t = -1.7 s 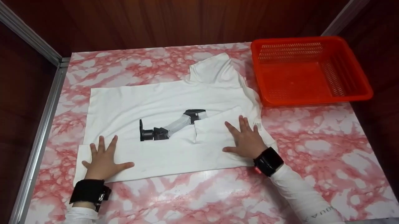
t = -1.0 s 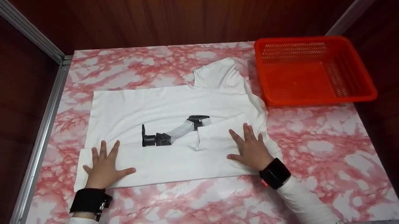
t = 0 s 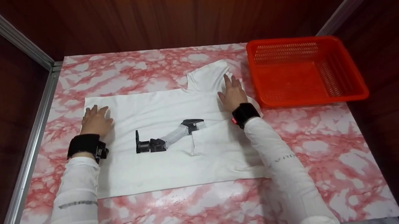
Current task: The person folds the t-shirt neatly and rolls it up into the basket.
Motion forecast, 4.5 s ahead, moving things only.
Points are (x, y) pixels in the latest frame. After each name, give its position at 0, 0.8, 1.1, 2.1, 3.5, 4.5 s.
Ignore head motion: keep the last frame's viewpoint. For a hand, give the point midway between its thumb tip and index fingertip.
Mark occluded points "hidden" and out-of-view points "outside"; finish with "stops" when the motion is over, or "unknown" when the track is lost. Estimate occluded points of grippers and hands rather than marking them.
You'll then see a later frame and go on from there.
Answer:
white t-shirt with black print: (174, 137) (174, 137) (173, 137) (173, 138) (174, 140) (176, 149)
left hand: (114, 112) (111, 103) (109, 104) (105, 102) (86, 120) (118, 134)
right hand: (225, 83) (222, 69) (221, 70) (230, 76) (233, 91) (236, 147)

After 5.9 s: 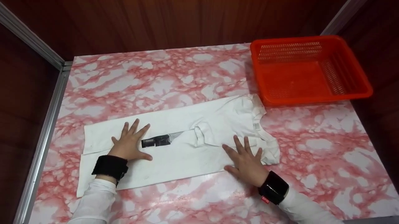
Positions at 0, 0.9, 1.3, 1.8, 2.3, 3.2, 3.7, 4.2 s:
white t-shirt with black print: (181, 142) (179, 133) (177, 127) (176, 121) (175, 117) (175, 115) stops

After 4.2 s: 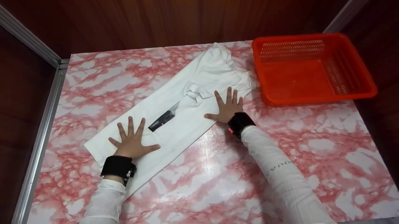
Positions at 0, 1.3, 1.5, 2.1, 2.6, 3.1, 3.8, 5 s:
white t-shirt with black print: (176, 113) (181, 114) (181, 114) (181, 114) (184, 115) (189, 118) (195, 120) (198, 121)
left hand: (155, 130) (166, 139) (158, 142) (153, 152) unknown
right hand: (214, 102) (219, 95) (218, 94) (209, 104) (212, 102) (214, 101) (216, 98) (224, 124)

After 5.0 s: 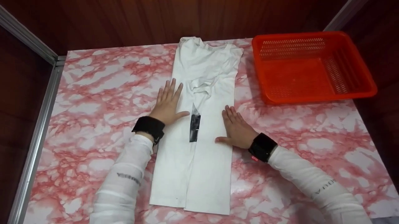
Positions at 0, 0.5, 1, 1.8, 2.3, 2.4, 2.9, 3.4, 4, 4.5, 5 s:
left hand: (188, 98) (195, 91) unknown
right hand: (223, 123) (219, 132) (220, 132) (228, 125) (229, 124) (229, 125) (230, 127) (230, 154) (228, 193) (228, 200) (228, 191)

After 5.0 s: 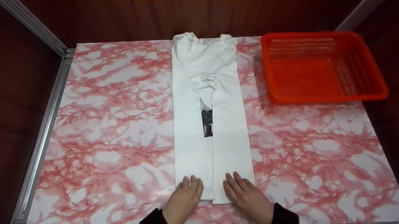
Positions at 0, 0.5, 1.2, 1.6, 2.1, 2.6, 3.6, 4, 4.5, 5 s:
white t-shirt with black print: (208, 115) (208, 114) (208, 106) (208, 101) stops
left hand: (201, 182) (201, 180) (190, 163) (189, 140) (190, 128) (191, 127) (192, 147) (193, 150) (193, 145) (190, 144)
right hand: (230, 188) (235, 181) unknown

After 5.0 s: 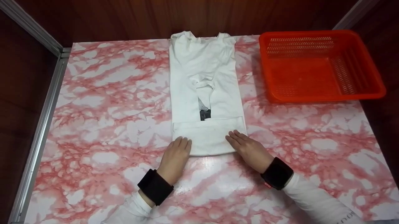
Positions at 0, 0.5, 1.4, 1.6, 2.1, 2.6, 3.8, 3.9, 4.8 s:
white t-shirt with black print: (206, 98) (207, 100) (208, 111) (209, 114) (210, 123) (210, 126) (208, 112) (208, 110) (208, 106)
left hand: (188, 144) (187, 150) (189, 164) (189, 167) (191, 179) (190, 184) (187, 154) (186, 146) (185, 117)
right hand: (235, 139) (237, 144) (238, 159) (238, 161) (241, 171) (239, 180) (244, 149) (243, 142) (238, 116)

